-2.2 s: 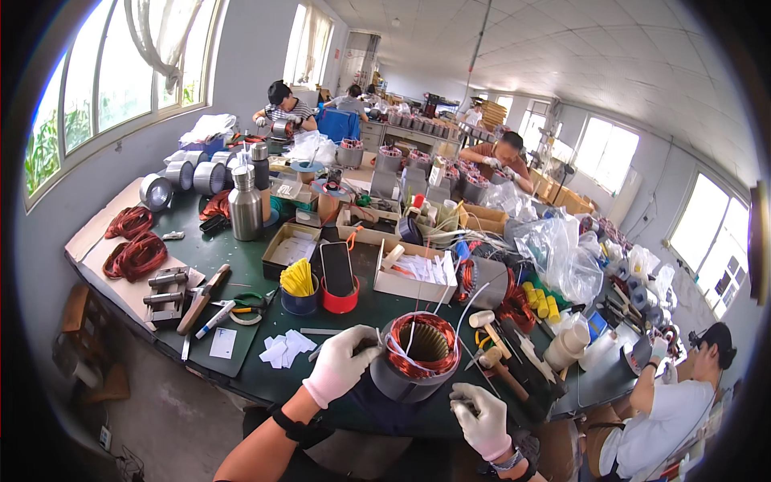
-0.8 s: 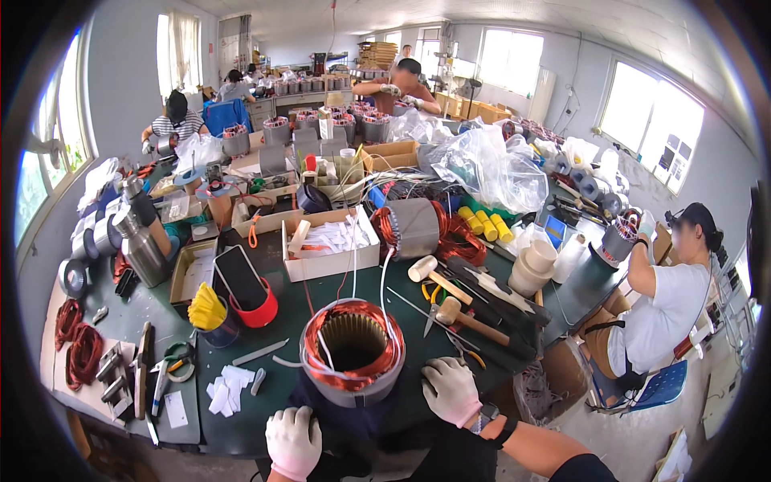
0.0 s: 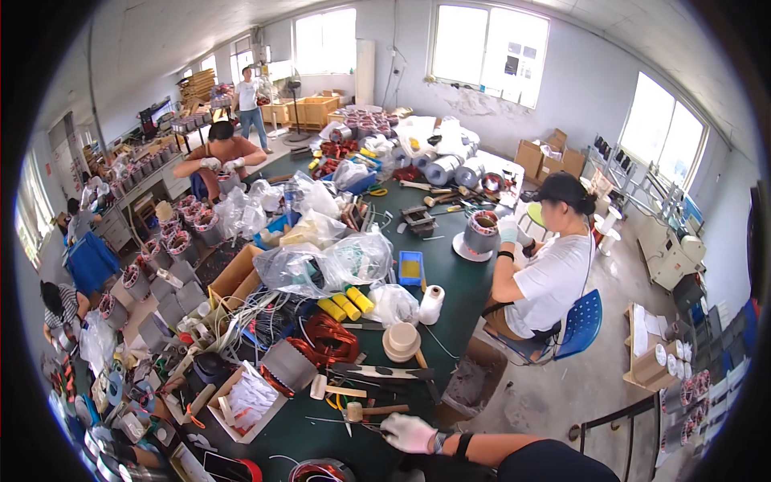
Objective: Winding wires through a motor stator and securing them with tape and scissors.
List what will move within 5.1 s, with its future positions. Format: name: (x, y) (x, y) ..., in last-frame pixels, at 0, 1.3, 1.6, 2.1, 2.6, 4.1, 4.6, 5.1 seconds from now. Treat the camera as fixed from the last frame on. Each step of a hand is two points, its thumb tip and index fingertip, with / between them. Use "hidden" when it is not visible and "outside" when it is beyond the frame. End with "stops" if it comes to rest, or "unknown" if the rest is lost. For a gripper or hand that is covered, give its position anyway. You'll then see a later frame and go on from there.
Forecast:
white thread spool: (430, 305) (454, 265) (433, 302) (437, 308) stops
length of white lacing string: (441, 343) (441, 322) (424, 347) (447, 347) (508, 289) (343, 436) outside outside
scissors with green and yellow handles: (340, 404) (340, 404) (340, 404) (340, 404) (340, 404) (340, 404) (337, 404) (320, 413)
left hand: outside (450, 339)/(451, 345) (442, 368)/(449, 375) (432, 318)/(439, 317) (364, 194)/(367, 190) outside outside outside
right hand: (388, 437)/(385, 429) (461, 272)/(456, 249) (435, 309)/(433, 300) (453, 356)/(434, 343) (581, 322)/(577, 328) (355, 398)/(355, 401) (349, 405)/(333, 410) (337, 418)/(324, 407)

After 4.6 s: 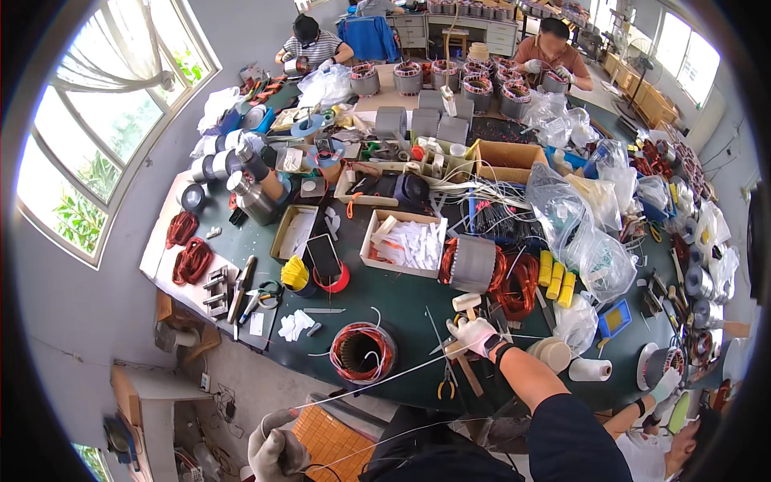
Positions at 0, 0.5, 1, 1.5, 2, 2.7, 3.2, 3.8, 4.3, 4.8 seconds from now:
length of white lacing string: (367, 386) (373, 377) (437, 383) (463, 370) (456, 374) (441, 452) (349, 405) (265, 349) (261, 334) (215, 327)
scissors with green and yellow handles: (459, 323) (443, 312) (490, 403) (531, 387) (539, 387) (501, 370) stops
left hand: (274, 426)/(293, 407) (277, 423)/(295, 403) (260, 400)/(277, 372) (241, 400)/(263, 365) (256, 370)/(280, 334) (423, 430)/(438, 409) (235, 397)/(247, 396) (187, 283)/(191, 282) (229, 277)/(228, 279) (212, 267)/(211, 268)
right hand: (462, 333)/(450, 321) (445, 330)/(449, 312) (484, 422)/(486, 407) (528, 373)/(522, 379) (541, 375)/(528, 377) (465, 435)/(459, 410) (495, 431)/(490, 430) (453, 431)/(451, 429) (430, 440)/(429, 439) (447, 451)/(448, 450)

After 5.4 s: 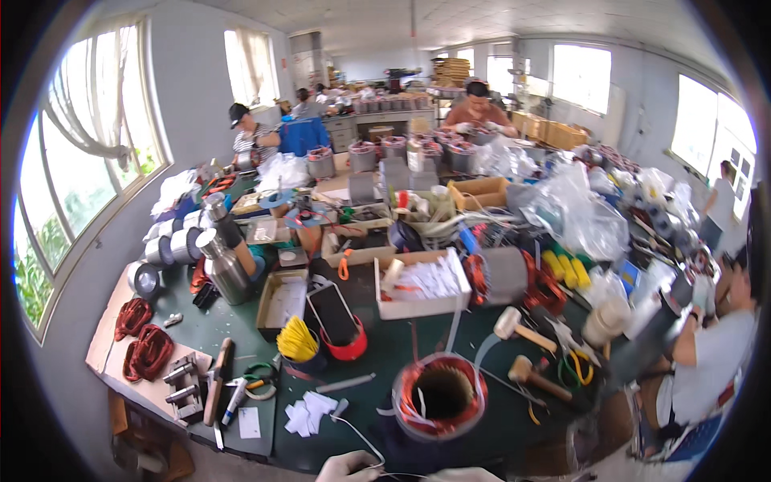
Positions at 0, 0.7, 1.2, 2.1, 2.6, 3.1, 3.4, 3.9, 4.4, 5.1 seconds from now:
length of white lacing string: (367, 446) outside outside outside outside outside outside (448, 481) outside (448, 435)
thin copper wire needle: hidden outside outside outside outside outside outside outside (470, 451) (445, 425)
left hand: (382, 469)/(382, 468) outside outside outside outside outside outside outside (428, 445)/(438, 425) (447, 399)/(456, 386)
right hand: outside/(424, 481) outside outside outside/(502, 475) outside outside outside (487, 479)/(484, 467) (475, 451)/(466, 450) (454, 441)/(452, 428)

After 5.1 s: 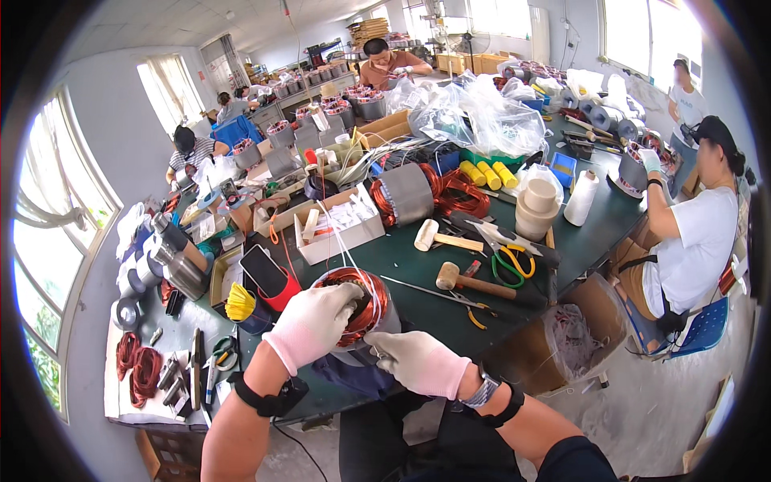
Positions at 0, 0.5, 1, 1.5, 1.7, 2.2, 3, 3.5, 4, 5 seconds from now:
length of white lacing string: (371, 352) (397, 367) (385, 362) (370, 355) (377, 362) (420, 369) (347, 396) (400, 391) (364, 376) (367, 370)
thin copper wire needle: (364, 341) (371, 333) (313, 311) (278, 333) (372, 416) hidden hidden hidden hidden hidden
left hand: (347, 310)/(356, 297) (335, 312)/(343, 313) (290, 312)/(293, 305) (312, 376)/(311, 371) (354, 424)/(354, 418) (320, 387)/(326, 377) (350, 367)/(339, 372) (339, 433)/(330, 436) (364, 394)/(346, 384) (337, 380)/(347, 377)
right hand: (379, 357)/(373, 344) (383, 342)/(382, 332) (384, 316)/(371, 293) (392, 356)/(384, 322) (393, 432)/(389, 412) (534, 391)/(536, 387) outside (492, 401)/(490, 388) outside (397, 417)/(390, 402)

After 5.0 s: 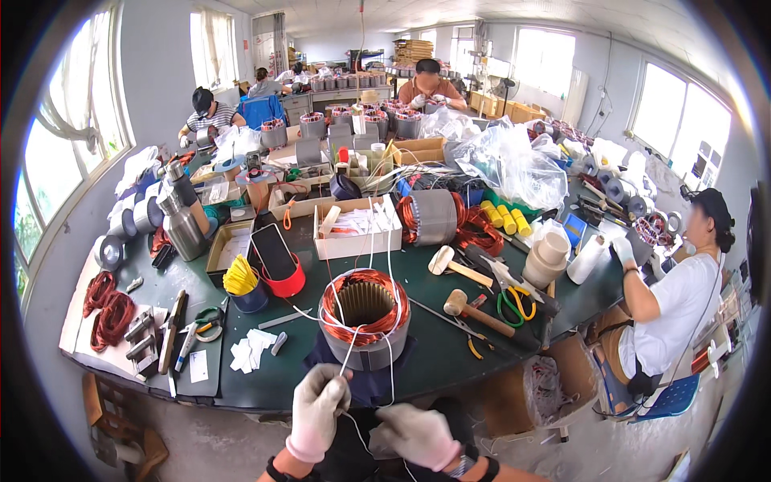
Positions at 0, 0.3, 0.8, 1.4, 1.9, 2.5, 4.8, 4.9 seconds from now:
length of white lacing string: (367, 374) (383, 370) (388, 371) (382, 364) (376, 364) (375, 356) (379, 386) (379, 389)
left hand: (339, 378)/(348, 376) (379, 417)/(382, 408) (377, 386)/(376, 378) (388, 426)/(383, 406) (365, 369)/(375, 369) (362, 375)/(370, 373) (380, 420)/(386, 424) (381, 434)/(391, 439)
right hand: (384, 426)/(381, 410) (383, 401)/(378, 389) (413, 422)/(406, 419) (383, 392)/(380, 397) (384, 421)/(383, 411) (403, 400)/(394, 389) (386, 442)/(392, 440) (386, 467)/(393, 466)

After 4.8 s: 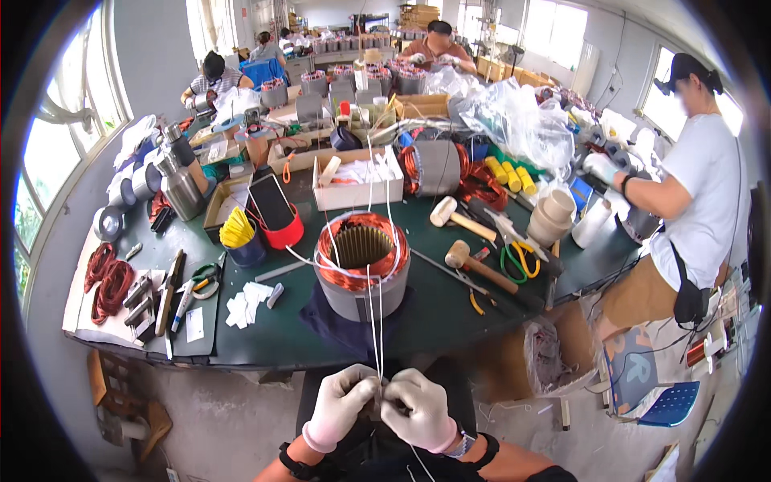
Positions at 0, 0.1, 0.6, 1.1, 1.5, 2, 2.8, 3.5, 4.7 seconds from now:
length of white lacing string: (377, 337) (376, 341) (358, 328) (393, 328) (405, 314) (380, 318) (376, 327) (371, 325) (371, 323)
left hand: (377, 374)/(383, 380) (377, 390)/(387, 396) (371, 413)/(376, 408) (305, 289)/(295, 265) (312, 264)/(311, 256) (356, 294)/(360, 283) (375, 292)/(354, 269) (366, 286)/(351, 268) (357, 300)/(357, 291)
right hand: (383, 399)/(388, 397) (382, 426)/(389, 425) (370, 392)/(367, 350) (409, 393)/(394, 376) (427, 344)/(414, 308) (384, 374)/(374, 320) (413, 295)/(413, 287) (405, 199)/(400, 189) (396, 284)/(386, 264)

